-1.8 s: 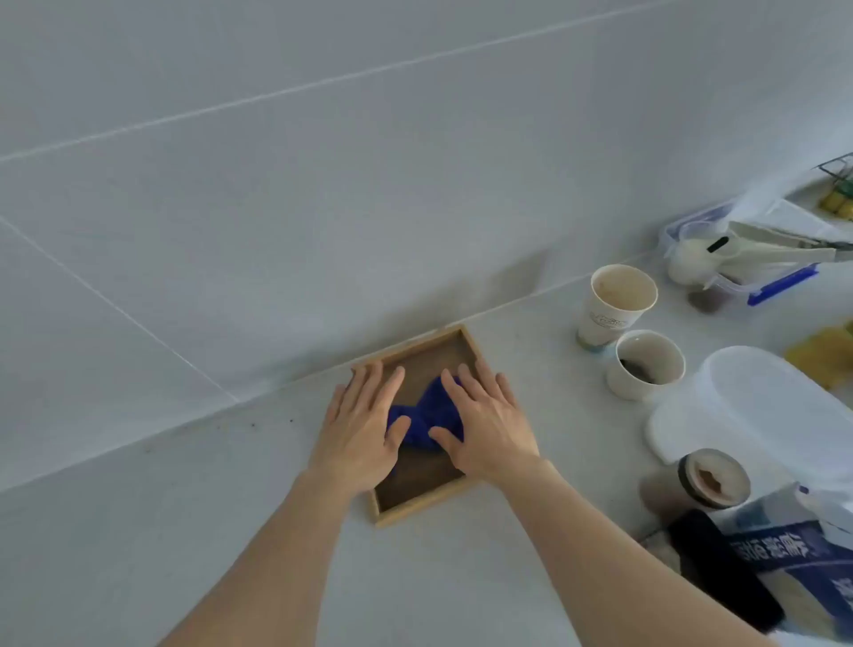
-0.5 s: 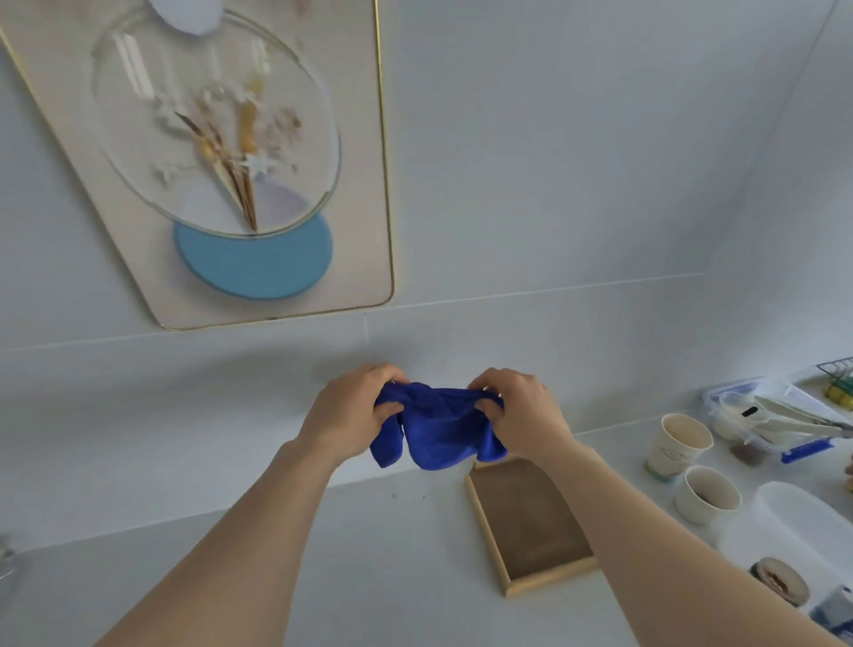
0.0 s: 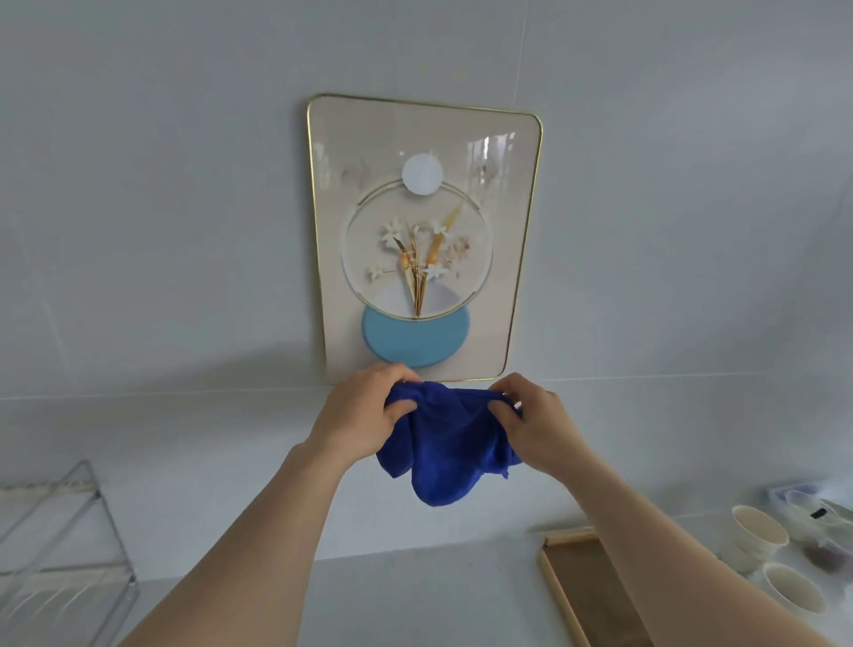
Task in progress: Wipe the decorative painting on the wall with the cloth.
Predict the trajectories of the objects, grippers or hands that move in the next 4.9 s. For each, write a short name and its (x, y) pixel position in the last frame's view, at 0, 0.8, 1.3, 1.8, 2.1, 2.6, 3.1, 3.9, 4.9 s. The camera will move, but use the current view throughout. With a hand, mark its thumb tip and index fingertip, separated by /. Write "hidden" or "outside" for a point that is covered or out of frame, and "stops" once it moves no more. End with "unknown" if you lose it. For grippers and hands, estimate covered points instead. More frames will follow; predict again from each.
blue cloth: (448, 438) (490, 309) (466, 230) (457, 271) (456, 310) (486, 219) (473, 194) (443, 341) (382, 171)
left hand: (407, 397)/(419, 385) (403, 280)/(384, 238) (415, 262)/(406, 215) (414, 259)/(404, 215) (414, 260)/(405, 217) (412, 259)/(406, 217) (411, 257)/(406, 213) (416, 259)/(402, 213) (352, 247)/(315, 205)
right hand: (500, 403)/(489, 401) (527, 241)/(511, 251) (438, 212)/(451, 169) (440, 263)/(454, 223) (450, 308)/(449, 275) (498, 171)/(518, 121) (438, 168)/(484, 116) (415, 340)/(414, 320) (363, 142)/(362, 98)

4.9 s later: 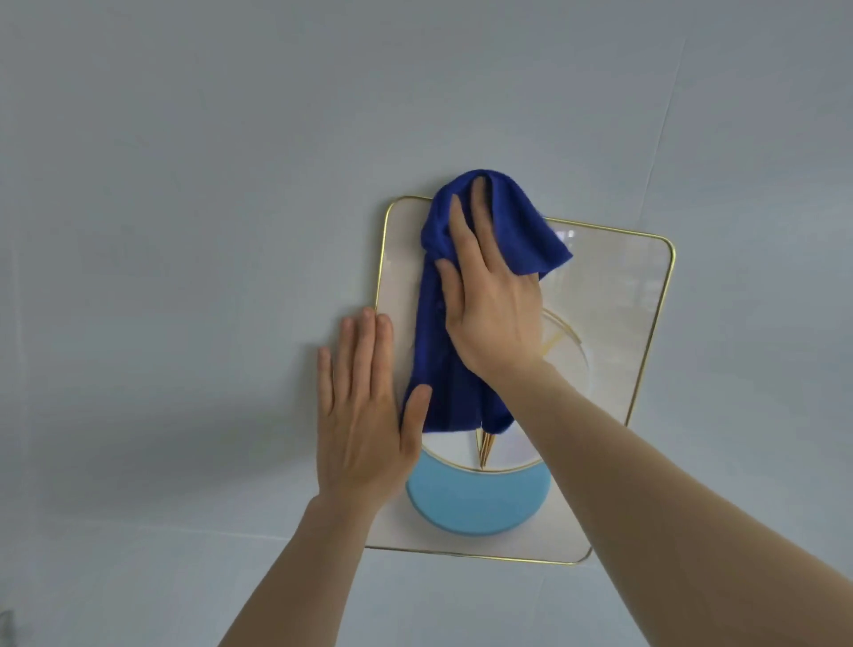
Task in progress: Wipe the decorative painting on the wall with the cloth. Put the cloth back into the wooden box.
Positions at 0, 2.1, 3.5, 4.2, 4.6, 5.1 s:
blue cloth: (469, 291) (500, 554) outside outside outside outside
left hand: (416, 380)/(377, 320) (416, 419)/(371, 357) outside/(527, 617) (527, 624)/(555, 615) outside/(611, 631) outside
right hand: (451, 255)/(456, 205) (468, 527)/(464, 491) outside/(639, 596) (683, 637)/outside outside outside

